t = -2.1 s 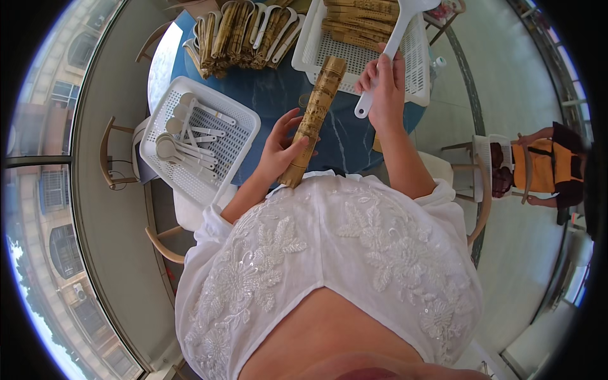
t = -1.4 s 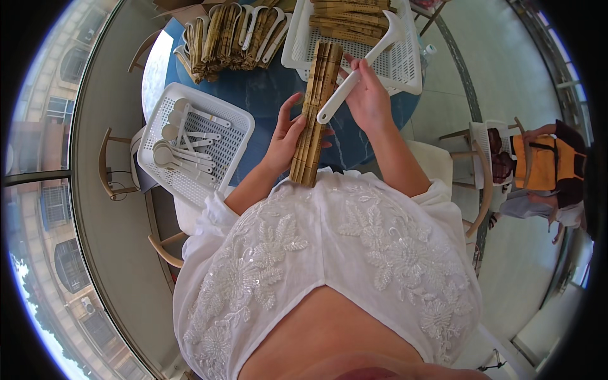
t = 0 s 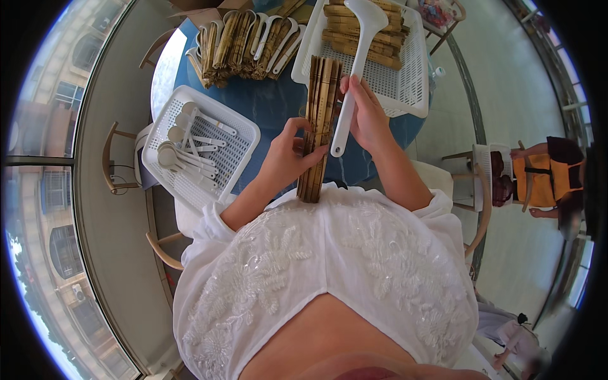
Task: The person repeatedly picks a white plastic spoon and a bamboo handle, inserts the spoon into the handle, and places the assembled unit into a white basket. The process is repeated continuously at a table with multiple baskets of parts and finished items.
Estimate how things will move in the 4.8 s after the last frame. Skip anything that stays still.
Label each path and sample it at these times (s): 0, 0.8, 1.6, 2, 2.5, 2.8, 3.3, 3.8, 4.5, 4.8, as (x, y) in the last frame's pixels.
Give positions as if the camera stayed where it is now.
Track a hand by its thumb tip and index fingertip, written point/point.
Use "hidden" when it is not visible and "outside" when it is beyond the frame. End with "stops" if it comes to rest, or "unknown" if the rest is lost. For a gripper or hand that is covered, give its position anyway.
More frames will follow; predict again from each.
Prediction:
white plastic ladle: (357, 70) (357, 91) (347, 105) (339, 108) (368, 59) (347, 57) (336, 59) (324, 88) (337, 94) (334, 109)
bundle of bamboo-colored sleeves: (318, 126) (289, 132) (323, 116) (319, 123) (332, 119) (329, 121) (328, 118) (316, 117) (339, 121) (344, 128)
left hand: (320, 150)/(308, 130) (288, 140)/(302, 138) (318, 139)/(316, 126) (316, 145)/(313, 135) (332, 146)/(327, 136) (329, 142)/(325, 133) (332, 144)/(328, 134) (326, 138)/(321, 130) (335, 158)/(333, 150) (336, 159)/(333, 152)
right hand: (356, 76)/(345, 90) (360, 89)/(355, 105) (349, 104)/(342, 118) (340, 108)/(334, 123) (364, 57)/(353, 68) (340, 56)/(332, 42) (329, 64)/(321, 56) (314, 111)/(313, 110) (338, 70)/(329, 61) (328, 86)/(332, 77)

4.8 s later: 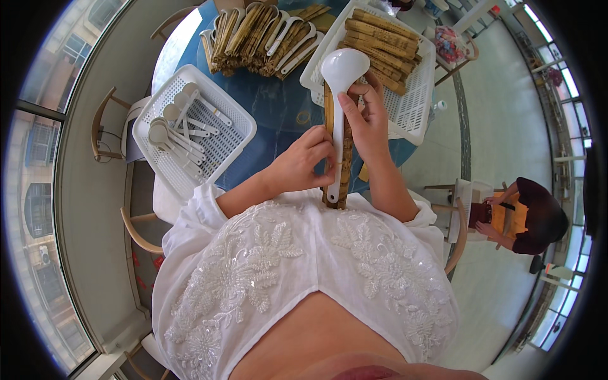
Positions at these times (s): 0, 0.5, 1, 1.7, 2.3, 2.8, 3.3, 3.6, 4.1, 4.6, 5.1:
white plastic ladle: (339, 121) (337, 123) (329, 79) (273, 25) (279, 28) stops
bundle of bamboo-colored sleeves: (344, 141) (344, 140) (332, 93) (268, 35) (275, 39) stops
left hand: (330, 169)/(330, 161) (331, 166)/(335, 152) (326, 136)/(315, 107) (273, 45)/(256, 34) (272, 47)/(263, 33) (247, 61)/(239, 49) (208, 160)/(195, 155) (211, 167)/(203, 165) (203, 161)/(196, 163) (188, 152)/(181, 153) (187, 150)/(184, 155)
right hand: (341, 98)/(346, 91) (337, 107)/(356, 84) (334, 66)/(353, 56) (341, 114)/(342, 103) (338, 119)/(337, 110) (329, 143)/(327, 136) (317, 178)/(316, 174) (318, 187)/(318, 183) (330, 188)/(332, 186) (328, 185)/(333, 187) (320, 175)/(322, 175)

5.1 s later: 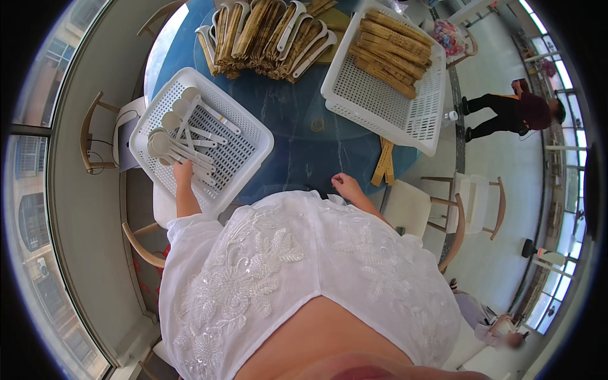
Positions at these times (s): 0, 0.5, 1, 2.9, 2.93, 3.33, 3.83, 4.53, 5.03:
white plastic ladle: (177, 156) (176, 155) (191, 140) (308, 111) (311, 115) (348, 141) (345, 131) (377, 102) (354, 101)
bundle of bamboo-colored sleeves: (391, 50) (391, 50) (394, 42) (327, 131) (327, 131) (332, 127) (324, 124) (313, 139) (318, 140)
left hand: (189, 158)/(185, 162) (186, 157)/(188, 159) (201, 151)/(202, 149) (306, 123)/(314, 118) (309, 128)/(316, 121) (322, 157)/(328, 147) (322, 138)/(314, 117) (311, 142)/(319, 128) (314, 144)/(314, 129)
right hand: (332, 181)/(333, 179) (387, 70)/(389, 63) (401, 49)/(398, 34) (316, 131)/(324, 108) (316, 132)/(321, 111) (328, 151)/(322, 138) (325, 145)/(314, 137) (386, 95)/(362, 88) (365, 78)/(351, 86)

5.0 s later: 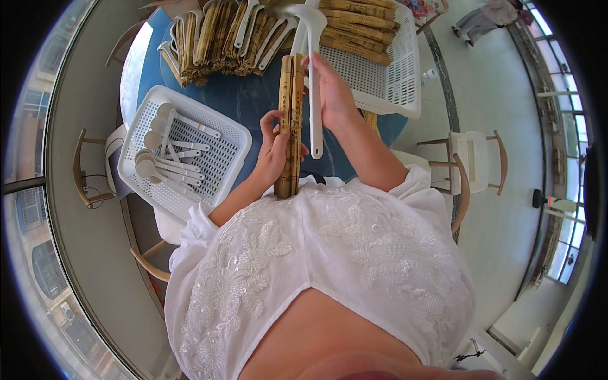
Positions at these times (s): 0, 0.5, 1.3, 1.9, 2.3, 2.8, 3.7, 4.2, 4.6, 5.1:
white plastic ladle: (314, 78) (322, 70) (358, 56) (334, 54) (331, 60) (336, 74) (324, 89) stops
bundle of bamboo-colored sleeves: (290, 125) (291, 125) (306, 132) (310, 137) (318, 136) (316, 142) (324, 133) (332, 128) (328, 126) (328, 123)
left hand: (286, 130)/(283, 115) (291, 134)/(289, 126) (308, 139)/(302, 135) (305, 138)/(302, 136) (309, 144)/(306, 142) (309, 146)/(307, 145) (311, 146)/(310, 144) (314, 144)/(311, 139) (313, 141)/(310, 140) (309, 138)/(306, 137)
right hand: (320, 52)/(308, 63) (329, 56)/(315, 64) (369, 46)/(355, 53) (334, 48)/(326, 61) (327, 53)/(325, 65) (329, 70)/(330, 71) (329, 72)/(336, 69) (340, 77)/(352, 71) (371, 44)/(381, 41) (342, 35)/(351, 19)

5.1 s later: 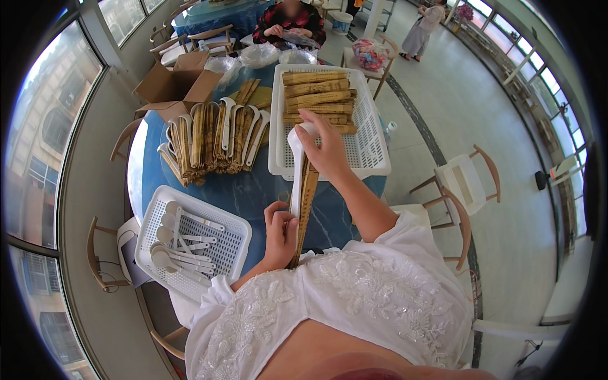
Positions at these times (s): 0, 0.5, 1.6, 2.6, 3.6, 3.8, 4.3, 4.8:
white plastic ladle: (298, 178) (291, 197) (299, 198) (312, 192) stops
bundle of bamboo-colored sleeves: (305, 204) (299, 209) (305, 209) (316, 204) stops
left hand: (294, 219)/(291, 219) (292, 215)/(287, 215) (307, 229)/(308, 219) (315, 244)/(316, 232) stops
right hand: (297, 131)/(301, 113) (287, 160)/(311, 132) (297, 165)/(306, 153) (310, 161)/(316, 148) (309, 165)/(317, 151) stops

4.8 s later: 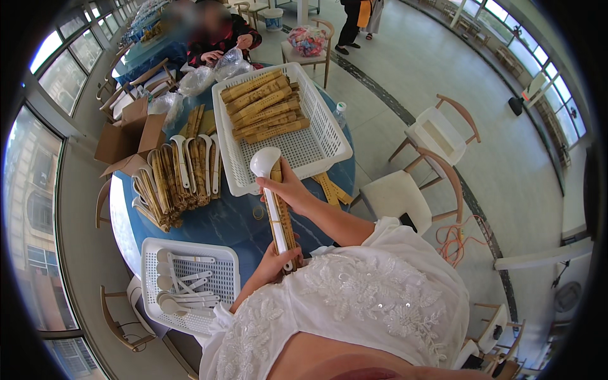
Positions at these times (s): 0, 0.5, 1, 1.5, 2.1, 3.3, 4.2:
white plastic ladle: (272, 204) (264, 202) (256, 196) (171, 168) stops
bundle of bamboo-colored sleeves: (282, 214) (274, 212) (262, 209) (174, 178) stops
left hand: (299, 251)/(296, 237) (293, 246)/(289, 233) (286, 242)/(275, 229) (188, 198)/(182, 199) (179, 183)/(171, 187) (203, 291)/(187, 291) (203, 291)/(185, 299)
right hand: (257, 180)/(266, 161) (253, 201)/(263, 172) (245, 202)/(247, 186) (273, 208)/(269, 206) (277, 215)/(273, 215) (284, 250)/(283, 249) (288, 252)/(286, 251)

